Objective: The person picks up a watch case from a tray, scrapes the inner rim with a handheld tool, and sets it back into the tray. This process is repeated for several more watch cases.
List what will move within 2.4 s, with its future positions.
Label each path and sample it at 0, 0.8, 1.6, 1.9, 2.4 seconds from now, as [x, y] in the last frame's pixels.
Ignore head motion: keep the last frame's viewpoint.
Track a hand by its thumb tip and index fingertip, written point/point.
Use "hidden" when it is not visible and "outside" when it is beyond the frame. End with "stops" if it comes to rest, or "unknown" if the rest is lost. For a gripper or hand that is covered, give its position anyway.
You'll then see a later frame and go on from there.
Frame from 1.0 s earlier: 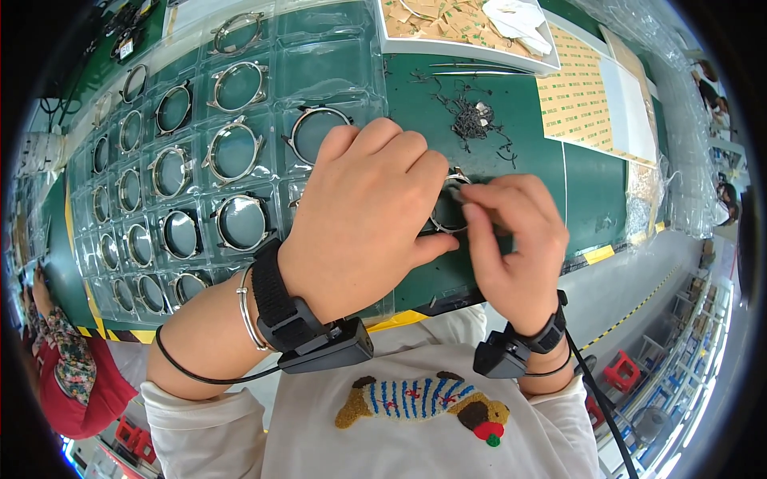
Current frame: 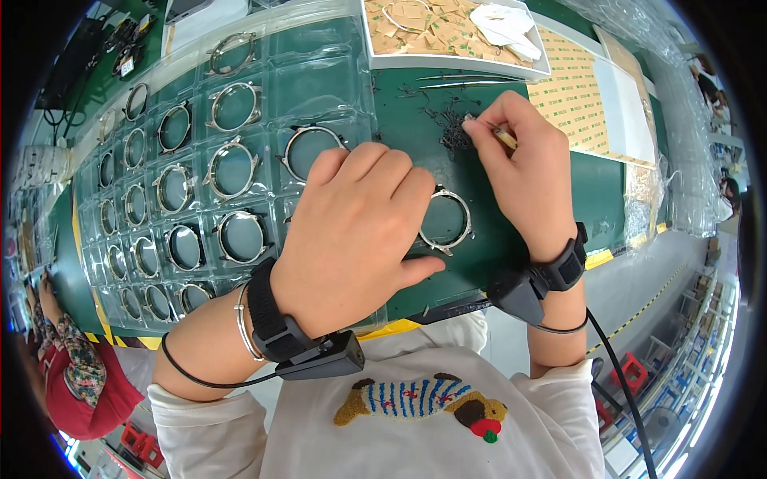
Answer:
small scraping tool with yellowish handle: [506, 138] [511, 150] [556, 179] [486, 227] [473, 127]
left hand: [413, 260]/[417, 205] [396, 194]/[407, 179] [369, 186]/[403, 135] [389, 196]/[408, 111] [314, 114]/[319, 50]
right hand: [477, 124]/[484, 126] [487, 143]/[492, 135] [528, 174]/[536, 153] [436, 213]/[438, 187] [461, 129]/[474, 133]

